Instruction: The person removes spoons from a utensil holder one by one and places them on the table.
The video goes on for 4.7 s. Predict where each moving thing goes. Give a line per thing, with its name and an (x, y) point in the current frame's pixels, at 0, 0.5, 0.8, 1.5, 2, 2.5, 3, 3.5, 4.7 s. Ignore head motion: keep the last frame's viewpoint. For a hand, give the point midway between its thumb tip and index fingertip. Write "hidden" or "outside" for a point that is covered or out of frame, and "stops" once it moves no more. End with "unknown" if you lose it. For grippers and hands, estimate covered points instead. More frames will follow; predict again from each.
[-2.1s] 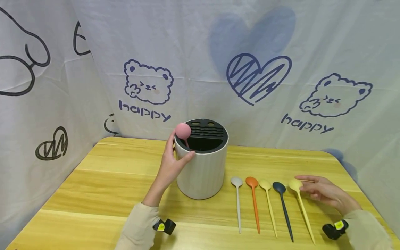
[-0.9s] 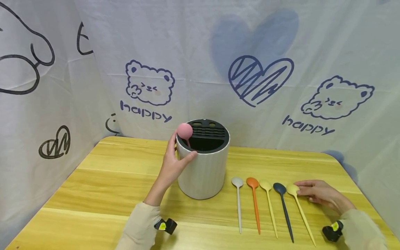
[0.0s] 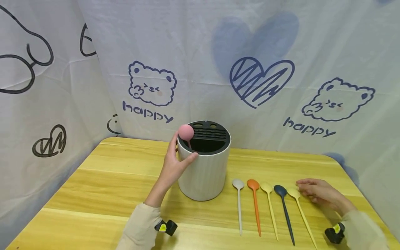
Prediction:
pink long-handled spoon: (188, 141) (188, 141) (188, 141) (188, 141) (188, 141) (188, 140) (189, 140) (192, 141) (210, 120)
right hand: (289, 179) (269, 152) (252, 137) (215, 128) (195, 127) (187, 130) (188, 131) (191, 130) (214, 98)

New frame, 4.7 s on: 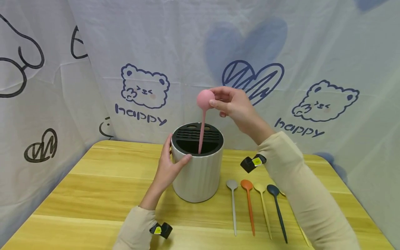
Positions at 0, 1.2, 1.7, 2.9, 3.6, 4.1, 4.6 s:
pink long-handled spoon: (203, 122) (223, 129) (229, 142) (251, 172) (271, 188) (287, 194) (303, 201)
right hand: (207, 100) (226, 106) (230, 119) (248, 149) (264, 163) (277, 166) (290, 174)

